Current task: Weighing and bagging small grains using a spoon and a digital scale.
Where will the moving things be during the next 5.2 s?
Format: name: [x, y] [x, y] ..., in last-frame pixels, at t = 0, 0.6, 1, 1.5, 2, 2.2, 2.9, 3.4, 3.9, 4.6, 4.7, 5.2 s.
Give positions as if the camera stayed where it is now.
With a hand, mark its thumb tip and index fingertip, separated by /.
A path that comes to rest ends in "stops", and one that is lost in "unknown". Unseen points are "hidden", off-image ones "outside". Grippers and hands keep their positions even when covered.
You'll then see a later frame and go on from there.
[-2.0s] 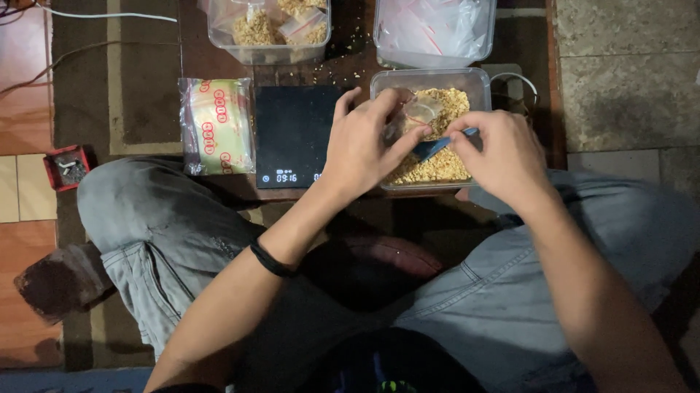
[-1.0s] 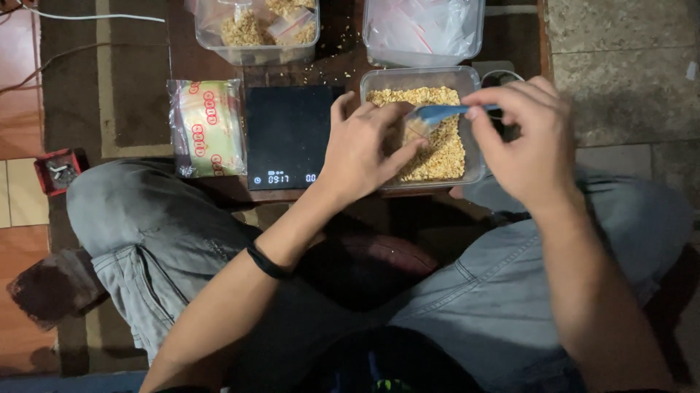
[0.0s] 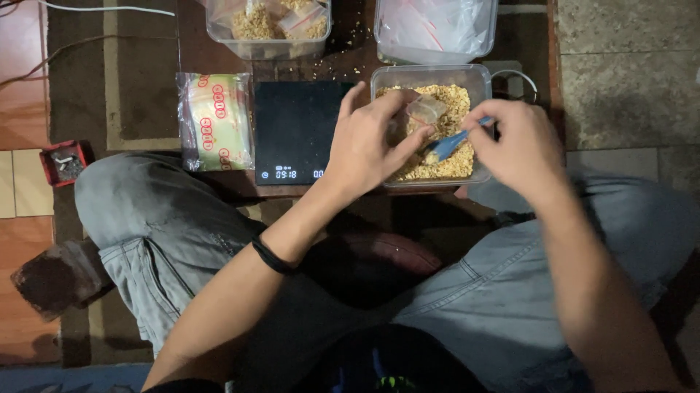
blue plastic spoon: [459, 136] [473, 109] [484, 101] [478, 129] [449, 147] [465, 134] [482, 102] [495, 92] [464, 138] [493, 112] [495, 106] [484, 89]
small clear zip bag of grains: [421, 116] [427, 130] [421, 120] [414, 113] [418, 115] [421, 118] [424, 122] [424, 121] [419, 117] [425, 124] [428, 125] [421, 118]
left hand: [424, 129]/[416, 99] [429, 146]/[415, 110] [423, 134]/[410, 107] [422, 121]/[404, 96] [426, 126]/[407, 102] [429, 130]/[410, 105] [428, 139]/[415, 106] [426, 136]/[412, 104] [424, 127]/[406, 100] [427, 143]/[415, 108] [428, 146]/[417, 110] [423, 134]/[407, 103]
right hand: [474, 132]/[468, 131] [497, 111]/[489, 103] [518, 97]/[514, 97] [503, 122]/[499, 117] [460, 146]/[451, 142] [481, 129]/[477, 124] [516, 94]/[508, 92] [530, 86]/[535, 85] [477, 128]/[475, 129] [520, 100]/[513, 100] [523, 94]/[515, 93] [521, 78]/[523, 81]

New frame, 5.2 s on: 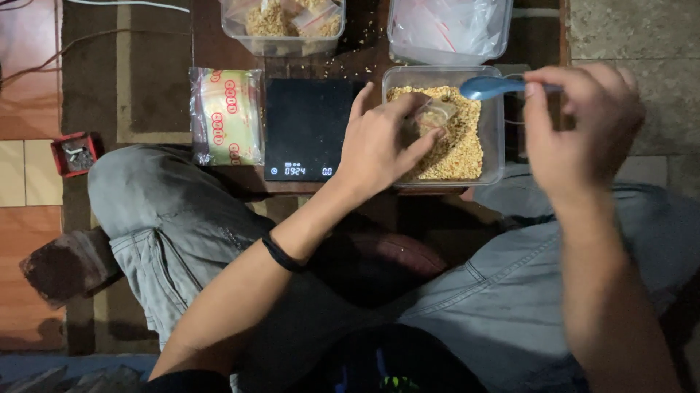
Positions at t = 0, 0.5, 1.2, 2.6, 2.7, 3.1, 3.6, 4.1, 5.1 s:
blue plastic spoon: [505, 86] [467, 137] [467, 137] [467, 137] [467, 137] [467, 137] [467, 137] hidden hidden
small clear zip bag of grains: [433, 118] [424, 103] [460, 115] [487, 110] [473, 113] [469, 117] [470, 120] [450, 125] [451, 114]
left hand: [435, 134]/[420, 102] [435, 119]/[416, 94] [459, 149]/[443, 123] [438, 106]/[430, 99] [432, 99]/[419, 99] [427, 97]/[416, 100] [429, 102]/[418, 102] [437, 126]/[433, 122] [442, 137]/[424, 136]
right hand: [535, 80]/[538, 83] [482, 129]/[495, 101] [461, 120]/[468, 101] [477, 105]/[481, 97] [467, 128]/[468, 112] [465, 129]/[473, 96] [462, 130]/[466, 116] [451, 129]/[458, 103] [456, 127]/[466, 101]

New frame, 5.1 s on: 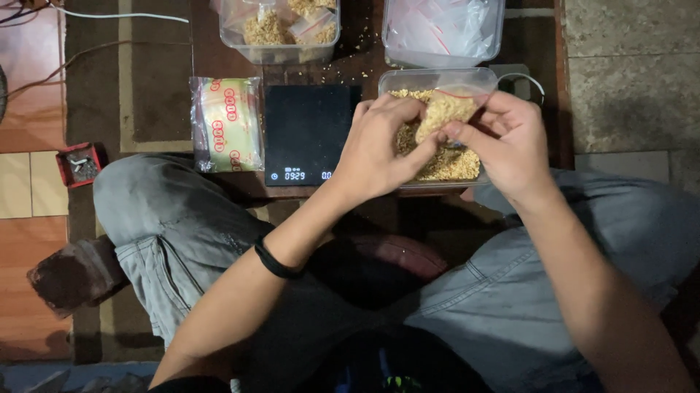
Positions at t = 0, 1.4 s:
small clear zip bag of grains: [446, 114] [460, 122]
left hand: [437, 137]/[419, 136] [416, 110]/[409, 112]
right hand: [451, 126]/[461, 100] [454, 141]/[458, 113]

